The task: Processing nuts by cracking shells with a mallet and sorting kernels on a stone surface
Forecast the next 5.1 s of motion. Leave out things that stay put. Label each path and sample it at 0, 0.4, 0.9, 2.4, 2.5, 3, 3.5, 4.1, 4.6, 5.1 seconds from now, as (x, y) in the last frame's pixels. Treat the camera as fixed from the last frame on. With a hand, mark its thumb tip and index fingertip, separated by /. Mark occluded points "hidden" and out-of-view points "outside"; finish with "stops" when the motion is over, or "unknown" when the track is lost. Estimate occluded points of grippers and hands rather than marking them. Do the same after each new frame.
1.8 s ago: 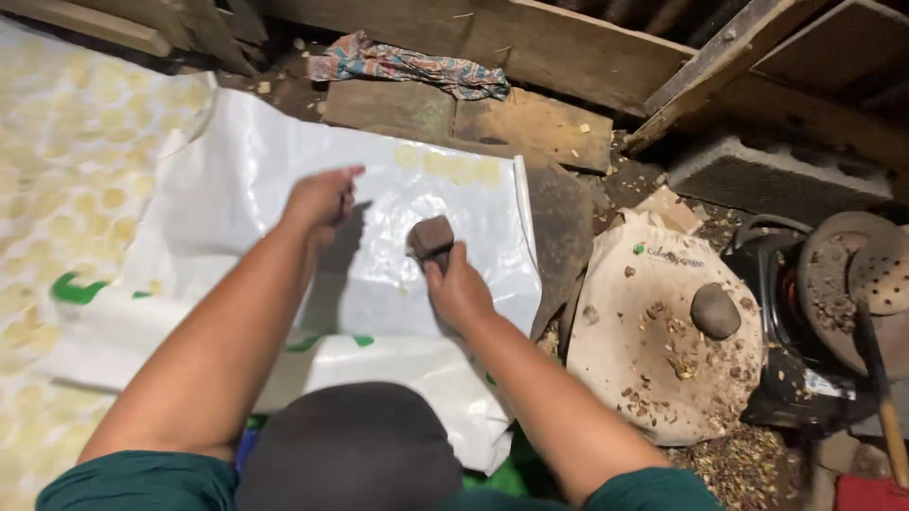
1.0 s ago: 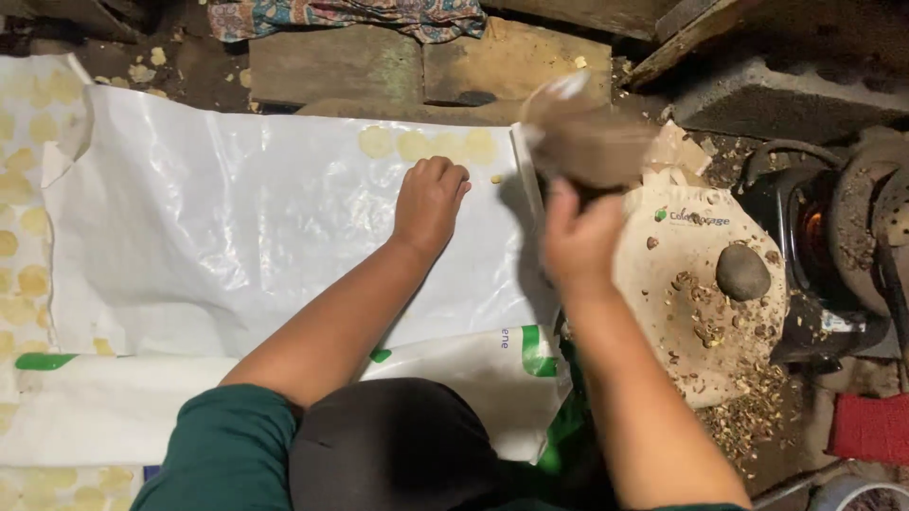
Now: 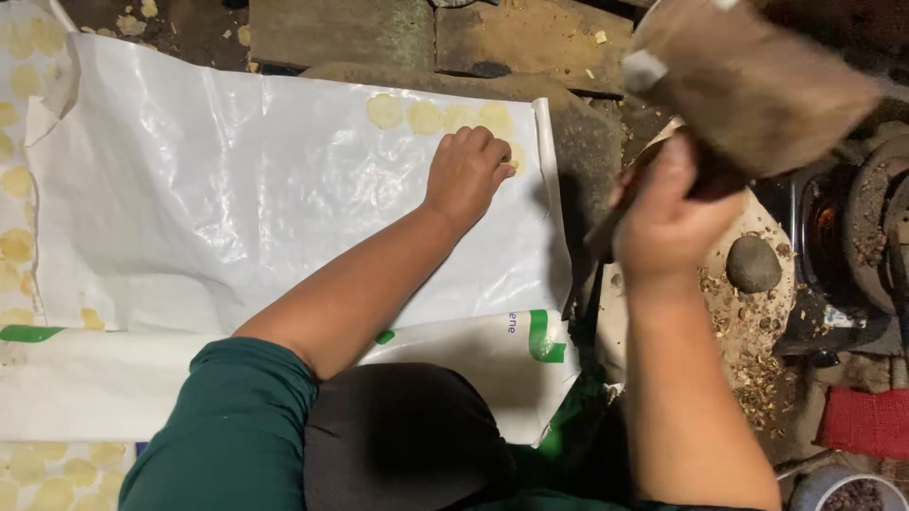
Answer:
square-headed mallet: (731, 106) (572, 149) (566, 133) (530, 166) (520, 172) (512, 164) (655, 71) (600, 86) (494, 153) (499, 139)
left hand: (508, 168)/(502, 160) (468, 182)/(471, 176) (463, 184)/(461, 179) (462, 169)/(458, 161) (446, 169)/(439, 168) (432, 182)/(432, 175) (471, 173)/(460, 167) (459, 166)/(455, 134) (442, 188)/(420, 149) (422, 175)/(425, 165)
right hand: (673, 138)/(662, 149) (558, 158)/(575, 173) (559, 147)/(570, 167) (515, 195)/(542, 201) (507, 198)/(537, 200) (498, 189)/(529, 181) (595, 102)/(597, 105) (578, 118)/(596, 129) (485, 183)/(516, 174) (483, 171)/(510, 157)

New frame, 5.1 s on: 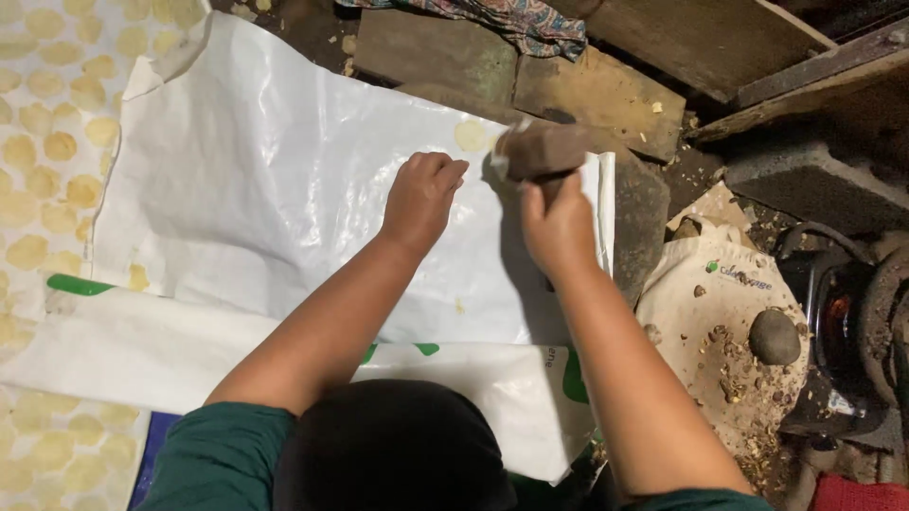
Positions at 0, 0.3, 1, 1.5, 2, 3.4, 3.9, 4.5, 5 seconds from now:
square-headed mallet: (545, 160) (548, 168) (520, 157) (624, 88) (520, 142) (631, 68) (490, 145) (458, 143) (459, 133)
left hand: (460, 181)/(464, 172) (463, 172)/(461, 170) (424, 183)/(433, 173) (472, 162)/(480, 139) (421, 184)/(421, 176) (461, 154)/(456, 131) (403, 180)/(414, 170) (400, 181)/(395, 152) (407, 184)/(407, 167)
right hand: (525, 188)/(552, 179) (534, 180)/(554, 200) (497, 175)/(525, 175) (578, 123)/(571, 148) (507, 161)/(536, 160) (646, 30)/(690, 2) (480, 163)/(503, 173) (457, 174)/(486, 168) (457, 162)/(489, 153)

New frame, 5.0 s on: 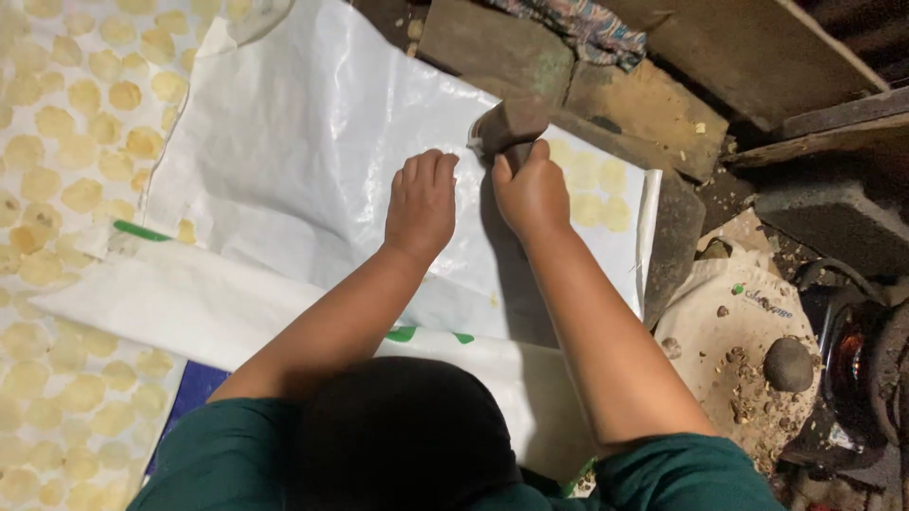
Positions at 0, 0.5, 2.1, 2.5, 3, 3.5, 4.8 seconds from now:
square-headed mallet: (513, 135) (640, 337) (688, 367) stops
left hand: (452, 179)/(454, 162) (501, 209)/(473, 151) (462, 378)/(472, 365) (499, 434)/(534, 404) (523, 467)/(567, 416) (522, 470)/(563, 419) (519, 473)/(559, 422)
right hand: (502, 163)/(532, 157) (595, 331)/(605, 339) (865, 496)/(871, 479) outside/(841, 497) outside/(894, 504) (863, 508)/(850, 493) outside/(851, 509)

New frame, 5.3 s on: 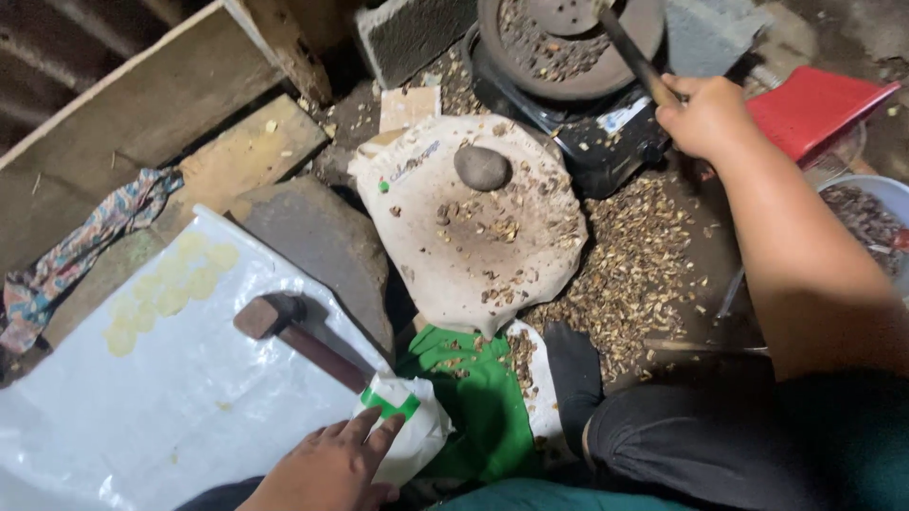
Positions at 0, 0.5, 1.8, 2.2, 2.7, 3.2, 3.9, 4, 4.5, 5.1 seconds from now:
perforated ladle with wooden handle: (614, 31) (609, 74) outside (630, 27) (627, 17) (626, 47) (600, 75) (601, 76) (590, 81) (579, 84)
left hand: (388, 492)/(395, 414) (379, 481)/(395, 413) (373, 478)/(381, 417) (363, 453)/(380, 418) (364, 457)/(380, 425) (360, 461)/(379, 426) (361, 463)/(378, 429) (361, 463)/(379, 430) (364, 466)/(380, 435) (364, 471)/(381, 437)
right hand: (671, 115)/(672, 85) (441, 244)/(431, 231) (678, 120)/(696, 71) (660, 151)/(666, 112) (672, 142)/(674, 100) (662, 144)/(662, 119) (669, 144)/(649, 126) (664, 146)/(651, 128) (654, 143)/(646, 131) (651, 149)/(647, 137)

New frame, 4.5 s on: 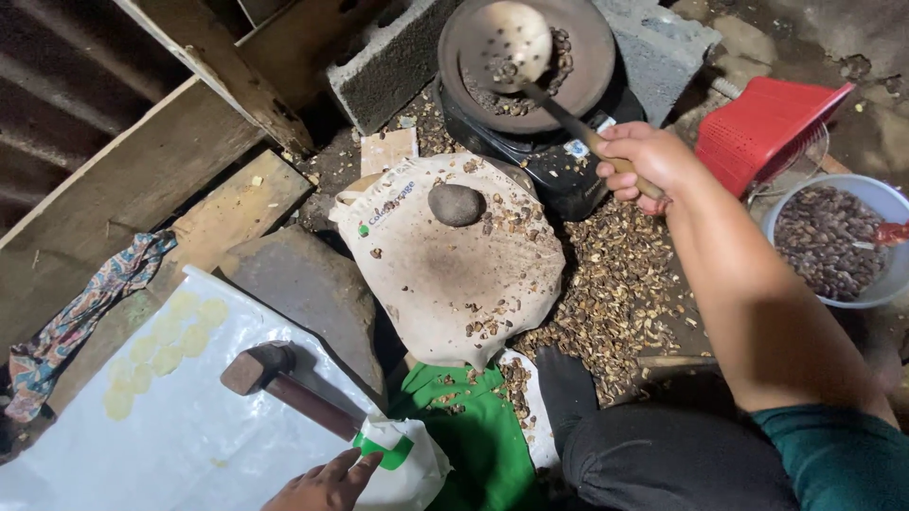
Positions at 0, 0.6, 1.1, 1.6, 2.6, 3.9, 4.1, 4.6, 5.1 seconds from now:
perforated ladle with wooden handle: (541, 97) (533, 100) (549, 92) (540, 94) (529, 94) (452, 167) stops
round grey stone: (456, 204) (456, 204) (456, 204) (456, 204) hidden (440, 265) (481, 239) (471, 255) (448, 250)
left hand: (360, 485)/(376, 454) (360, 490)/(377, 456) (387, 506)/(403, 444) (469, 279)/(470, 253) (432, 176)/(445, 169) (404, 319)/(405, 315) (433, 292)/(434, 290) (436, 271)/(433, 265) (421, 264)/(414, 261)
right hand: (605, 148)/(599, 138) (605, 154)/(601, 143) (606, 153)/(605, 140) (614, 154)/(613, 137) (625, 170)/(618, 148) (427, 256)/(433, 244) (466, 241)/(466, 216) (466, 267)/(466, 237) (439, 261)/(447, 233)

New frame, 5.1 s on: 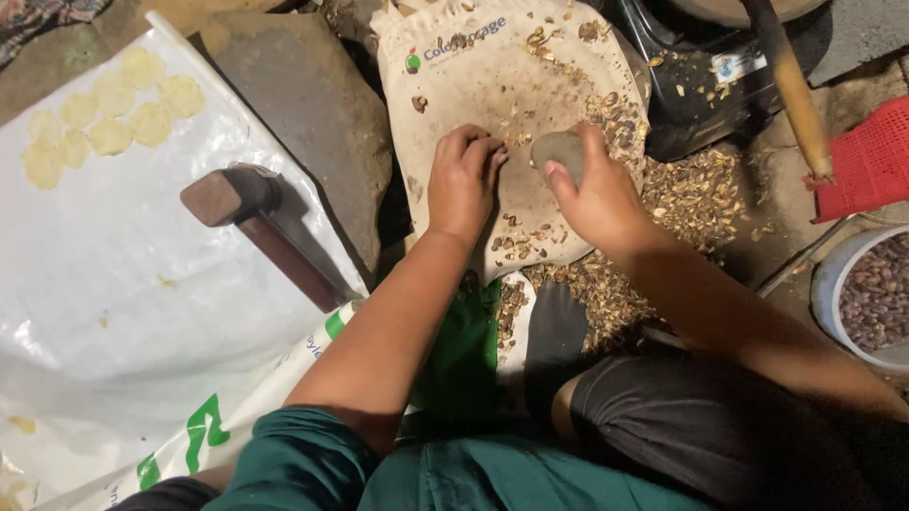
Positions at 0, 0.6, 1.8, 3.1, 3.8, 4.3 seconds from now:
round grey stone: (558, 156) (552, 158) (582, 208) (525, 154) (544, 149) hidden
left hand: (505, 158)/(497, 150) (482, 185)/(475, 173) (464, 191)/(479, 194) (501, 181)/(495, 158) (486, 177)/(480, 166) outside
right hand: (543, 168)/(563, 132) (548, 176)/(566, 138) (564, 83)/(565, 113) (519, 174)/(539, 135) (543, 187)/(537, 126) (322, 211)/(354, 175)

